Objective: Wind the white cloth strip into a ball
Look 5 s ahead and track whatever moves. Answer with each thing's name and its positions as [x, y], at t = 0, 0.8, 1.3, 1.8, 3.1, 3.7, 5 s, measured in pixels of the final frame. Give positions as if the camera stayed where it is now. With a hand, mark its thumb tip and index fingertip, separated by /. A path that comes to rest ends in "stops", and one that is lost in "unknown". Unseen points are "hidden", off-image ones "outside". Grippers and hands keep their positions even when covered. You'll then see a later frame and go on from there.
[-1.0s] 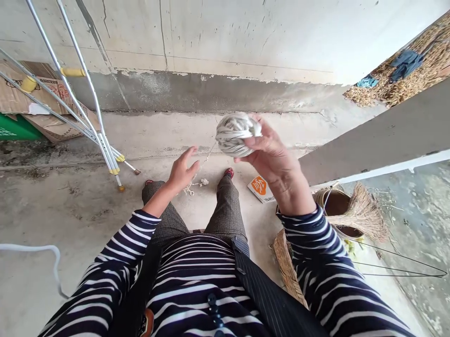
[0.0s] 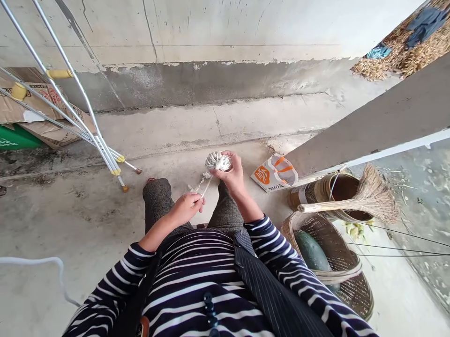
ball of white cloth strip: [208, 174] [206, 191] [209, 174] [224, 144] [226, 143] [269, 113] [362, 79]
left hand: [201, 199]/[200, 212] [194, 175]/[193, 184] [194, 167]/[196, 174] [190, 164]/[192, 171] [201, 158]/[203, 147] [196, 177]/[199, 188] [180, 159]/[182, 158]

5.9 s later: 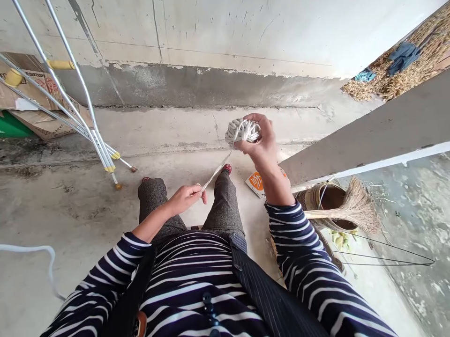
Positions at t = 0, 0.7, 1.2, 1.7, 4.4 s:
ball of white cloth strip: [243, 133] [208, 196] [200, 198] [208, 195] [308, 166]
left hand: [205, 193]/[205, 204] [191, 174]/[190, 185] [197, 182]/[191, 193] [198, 191]/[198, 197] [166, 162]/[166, 158]
right hand: [236, 142]/[243, 122] [214, 204]/[203, 187] [201, 203]/[201, 189] [212, 200]/[211, 186] [332, 171]/[315, 140]

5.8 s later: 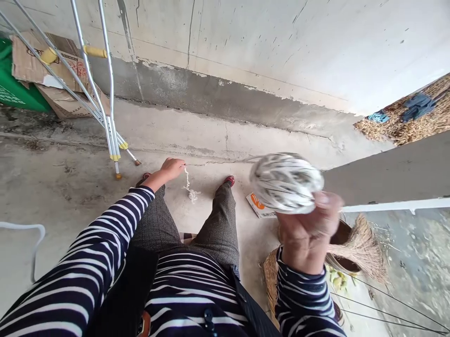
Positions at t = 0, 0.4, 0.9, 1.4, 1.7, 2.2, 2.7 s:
ball of white cloth strip: [286, 183] [237, 175] [274, 169] [365, 156] [247, 169] [250, 164] [243, 160]
left hand: [186, 166]/[188, 167] [232, 167]/[235, 164] [209, 176]/[206, 184] [189, 176]/[187, 178] [210, 165]/[212, 155] [219, 182]/[214, 188] [207, 203]/[205, 208]
right hand: [303, 187]/[294, 159] [248, 176]/[245, 159] [303, 173]/[287, 147] [403, 170]/[382, 132] [262, 173]/[256, 153] [261, 163]/[259, 152] [233, 167]/[244, 154]

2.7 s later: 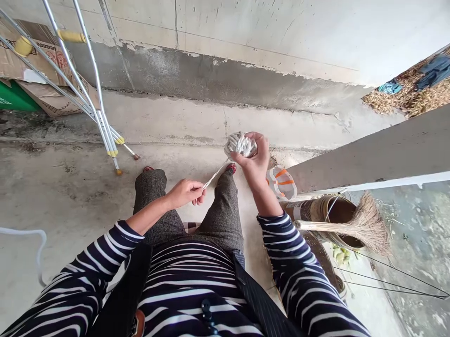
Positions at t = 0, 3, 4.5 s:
ball of white cloth strip: [241, 146] [346, 166] [285, 130]
left hand: [206, 193]/[204, 199] [189, 160]/[191, 159] [194, 169]/[198, 166]
right hand: [231, 154]/[242, 139] [345, 168]/[316, 119] [307, 133]/[319, 83]

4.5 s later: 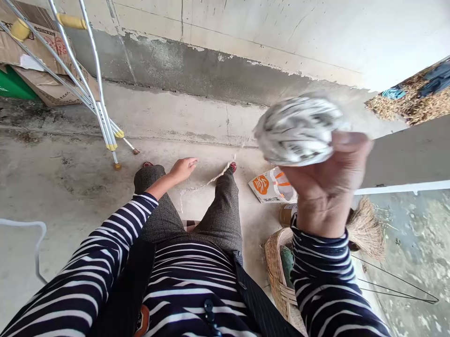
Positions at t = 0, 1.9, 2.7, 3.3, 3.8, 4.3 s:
ball of white cloth strip: [300, 130] [252, 138] [357, 97] [236, 144] [218, 169] [208, 183]
left hand: [195, 166]/[200, 163] [228, 162]/[228, 157] [192, 184]/[194, 179] [223, 155]/[221, 163] [212, 185]/[212, 195] [204, 172]/[197, 180]
right hand: [327, 134]/[341, 81] [276, 133]/[263, 100] [379, 99]/[402, 51] [246, 149]/[248, 126] unknown

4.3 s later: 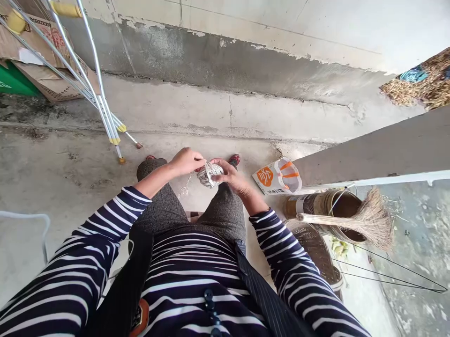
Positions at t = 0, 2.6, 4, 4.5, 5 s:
ball of white cloth strip: [210, 174] [392, 90] [334, 92] [436, 54] [359, 67]
left hand: [206, 163]/[199, 171] [195, 156]/[192, 154] [210, 172]/[210, 179] [193, 177]/[194, 180] [196, 167]/[198, 160]
right hand: [211, 179]/[211, 164] [381, 100]/[386, 86] [370, 82]/[363, 76] outside unknown

